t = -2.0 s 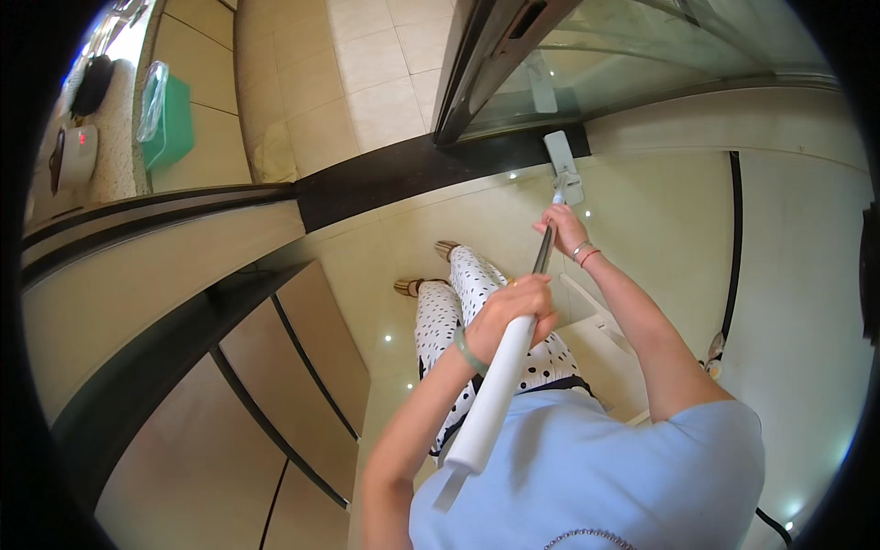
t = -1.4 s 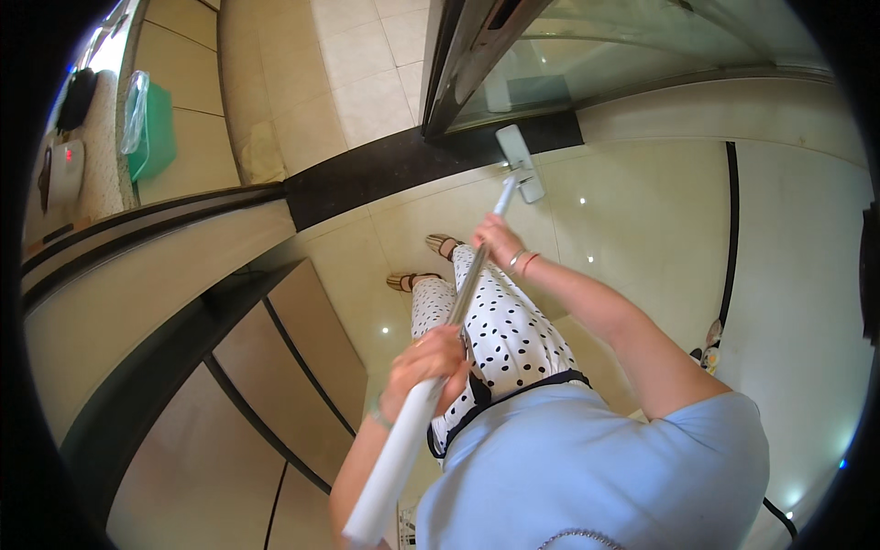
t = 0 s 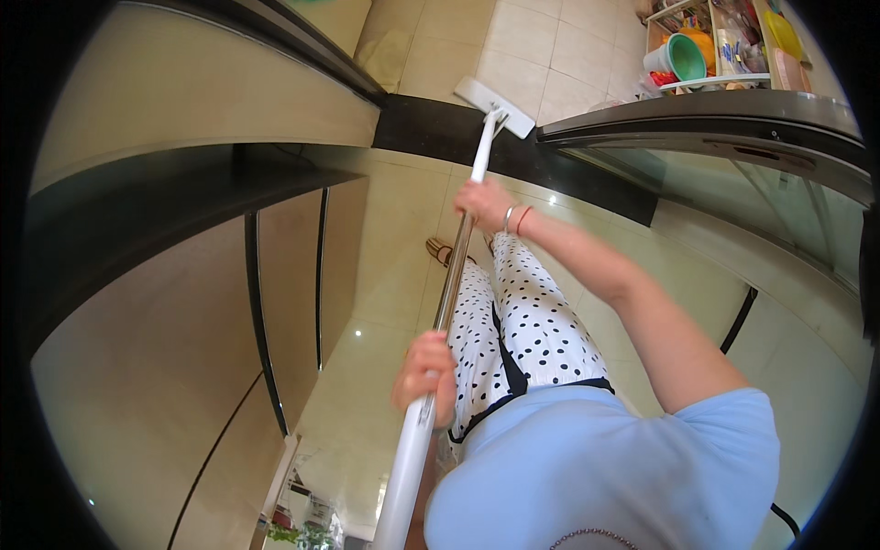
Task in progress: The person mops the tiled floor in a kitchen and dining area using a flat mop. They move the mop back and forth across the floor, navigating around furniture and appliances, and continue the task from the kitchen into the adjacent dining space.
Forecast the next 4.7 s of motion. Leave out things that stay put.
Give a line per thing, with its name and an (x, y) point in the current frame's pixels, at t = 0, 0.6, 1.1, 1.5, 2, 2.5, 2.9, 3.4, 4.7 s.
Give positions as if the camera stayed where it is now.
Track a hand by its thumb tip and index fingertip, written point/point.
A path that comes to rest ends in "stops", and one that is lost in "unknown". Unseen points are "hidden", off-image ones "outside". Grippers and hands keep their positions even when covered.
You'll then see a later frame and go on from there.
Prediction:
white flat mop with long metal handle: (454, 275) (442, 280) (413, 374) (440, 294) (421, 288) (408, 388) (416, 318) (462, 274) (526, 325)
left hand: (452, 365)/(442, 380) (432, 377)/(427, 391) (409, 503)/(408, 507) (446, 388)/(438, 399) (417, 383)/(413, 395) (391, 519)/(402, 520) (397, 423)/(398, 425) (462, 346)/(458, 361) (530, 401)/(519, 410)
right hand: (472, 218)/(463, 214) (455, 229)/(450, 227) (419, 350)/(418, 345) (447, 232)/(439, 230) (432, 228)/(426, 227) (421, 368)/(417, 365) (433, 258)/(428, 252) (472, 205)/(468, 203) (529, 279)/(534, 283)

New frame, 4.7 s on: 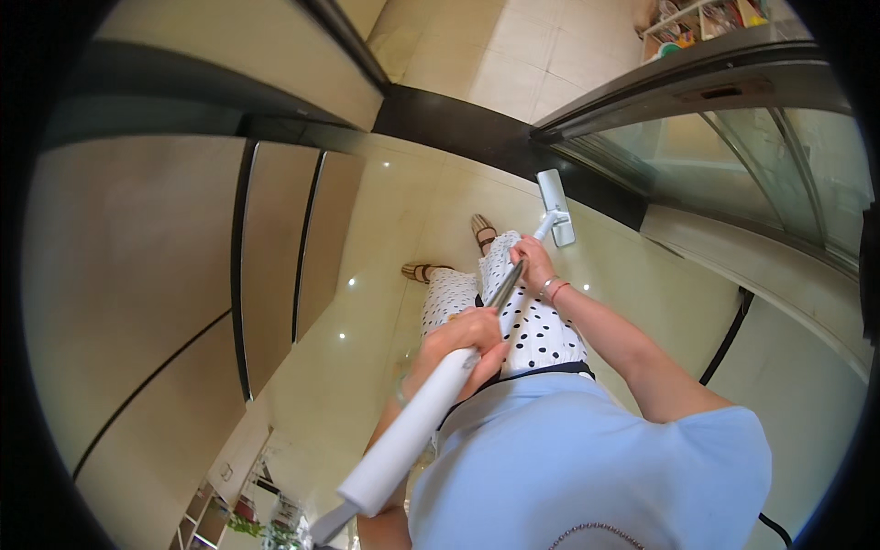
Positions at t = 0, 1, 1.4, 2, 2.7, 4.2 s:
white flat mop with long metal handle: (505, 289) (391, 348) (445, 241) (371, 371) (377, 348) (383, 325)
left hand: (504, 347)/(490, 354) (402, 461)/(377, 471) (442, 310)/(424, 326) (352, 468)/(350, 480) (371, 444)/(352, 454) (367, 406)/(360, 417)
right hand: (513, 256)/(517, 260) (404, 300)/(408, 293) (444, 188)/(449, 181) (391, 322)/(392, 320) (397, 285)/(394, 281) (402, 261)/(402, 257)

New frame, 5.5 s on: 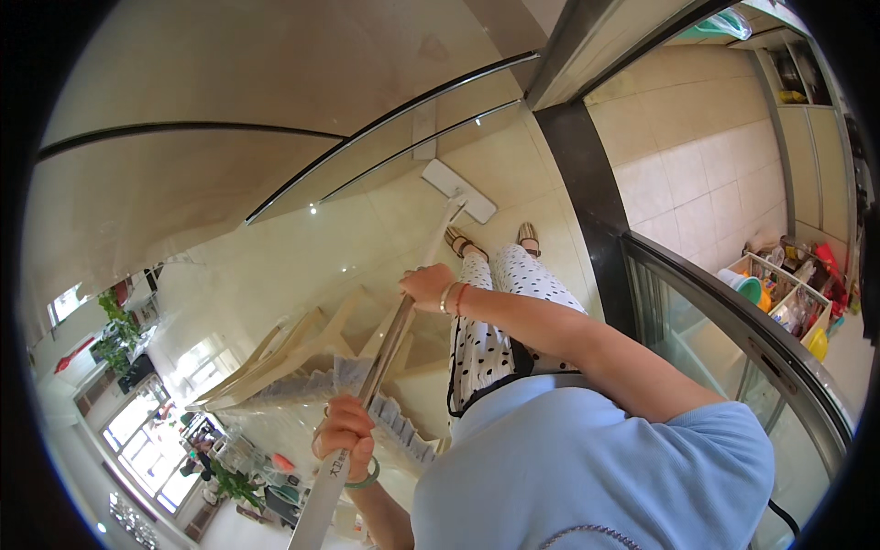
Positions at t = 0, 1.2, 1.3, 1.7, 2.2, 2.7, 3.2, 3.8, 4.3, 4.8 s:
white flat mop with long metal handle: (393, 337) (389, 320) (377, 335) (426, 316) (537, 249) (405, 322) (406, 326) (581, 249) (534, 304) (565, 323)
left hand: (373, 439)/(361, 441) (348, 414)/(341, 423) (342, 427)/(337, 436) (398, 411)/(383, 411) (531, 305)/(518, 314) (375, 414)/(364, 423) (383, 426)/(369, 429) (589, 288)/(580, 297) (538, 376)/(530, 387) (587, 391)/(580, 387)
right hand: (411, 298)/(410, 293) (415, 284)/(413, 281) (398, 295)/(397, 292) (451, 271)/(451, 267) (555, 209)/(554, 207) (425, 276)/(427, 274) (432, 285)/(431, 278) (592, 206)/(596, 207) (537, 266)/(539, 264) (554, 295)/(559, 301)

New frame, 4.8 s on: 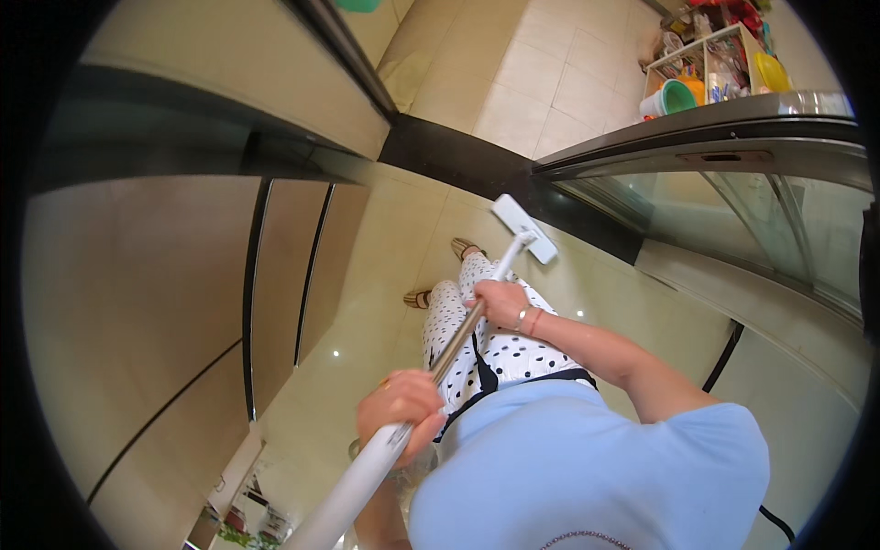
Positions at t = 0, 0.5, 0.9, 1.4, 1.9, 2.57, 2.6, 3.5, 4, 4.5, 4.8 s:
white flat mop with long metal handle: (458, 338) (561, 303) (423, 316) (327, 346) (417, 317) (535, 312) (535, 315) (395, 292) (525, 298) (541, 337) (524, 350)
left hand: (451, 413)/(430, 418) (567, 341)/(556, 337) (399, 378)/(383, 384) (288, 446)/(276, 451) (377, 378)/(363, 383) (548, 349)/(541, 351) (548, 354)/(542, 356) (369, 414)/(342, 407) (535, 331)/(521, 331) (565, 373)/(563, 372) (535, 403)/(538, 403)
right hand: (469, 303)/(482, 302) (562, 290)/(562, 292) (446, 287)/(446, 288) (346, 321)/(350, 319) (453, 286)/(452, 283) (551, 282)/(555, 288) (550, 285)/(553, 289) (391, 275)/(393, 273) (544, 281)/(543, 280) (553, 312)/(553, 318) (523, 317)/(524, 320)

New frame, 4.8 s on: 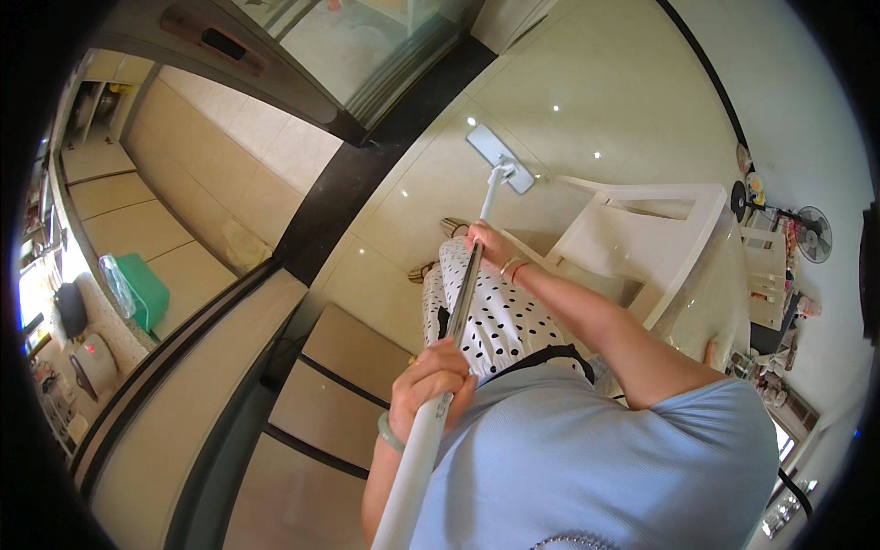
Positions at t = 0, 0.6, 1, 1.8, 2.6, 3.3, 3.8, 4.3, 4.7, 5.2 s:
white flat mop with long metal handle: (465, 296) (372, 380) (390, 401) (402, 329) (420, 458) (380, 403) (448, 443) (503, 456) (506, 453) (449, 420)
left hand: (467, 376)/(455, 387) (378, 497)/(373, 507) (422, 499)/(411, 514) (399, 413)/(392, 434) (436, 530)/(438, 540) (396, 480)/(401, 496) (461, 513)/(471, 523) (515, 523)/(525, 525) (519, 516)/(531, 520) (475, 502)/(479, 510)
right hand: (463, 243)/(468, 244) (371, 345)/(375, 341) (392, 363)/(392, 358) (406, 264)/(404, 261) (412, 400)/(409, 399) (372, 350)/(366, 341) (427, 384)/(424, 383) (475, 405)/(473, 403) (485, 406)/(483, 404) (431, 358)/(423, 353)

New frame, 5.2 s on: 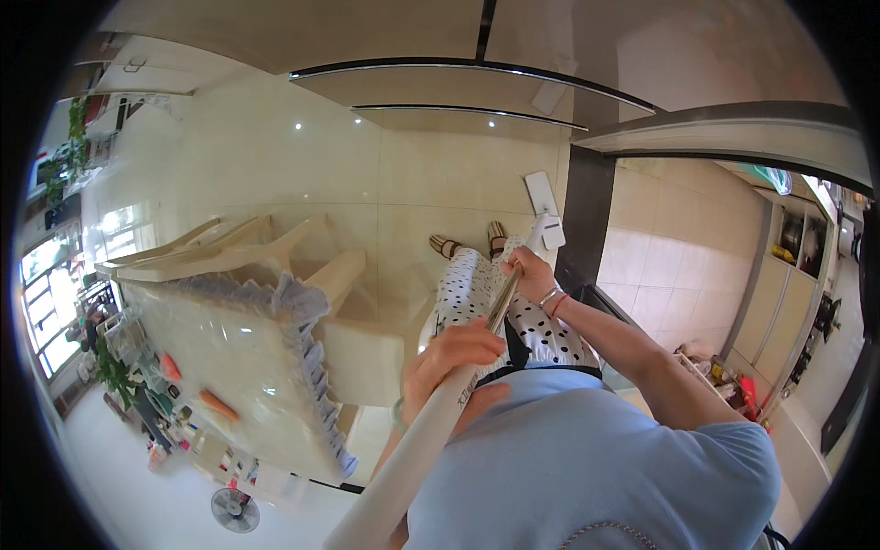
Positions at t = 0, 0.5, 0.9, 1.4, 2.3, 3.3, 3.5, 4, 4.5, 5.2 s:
white flat mop with long metal handle: (500, 302) (389, 313) (396, 310) (459, 333) (397, 298) (300, 293) (278, 283) (219, 214) (216, 246) (220, 273)
left hand: (502, 382)/(482, 374) (380, 414)/(352, 414) (456, 407)/(426, 412) (505, 412)/(499, 409) (413, 339)/(418, 361) (261, 333)/(264, 350) (236, 320)/(238, 338) (186, 215)/(182, 227) (166, 253)/(167, 269) (161, 291)/(167, 310)
right hand: (500, 266)/(511, 265) (405, 255)/(413, 257) (377, 258)/(385, 256) (423, 270)/(426, 275) (375, 260)/(381, 252) (314, 257)/(316, 249) (298, 253)/(300, 245) (230, 207)/(235, 197) (241, 222)/(244, 218) (251, 246)/(255, 240)

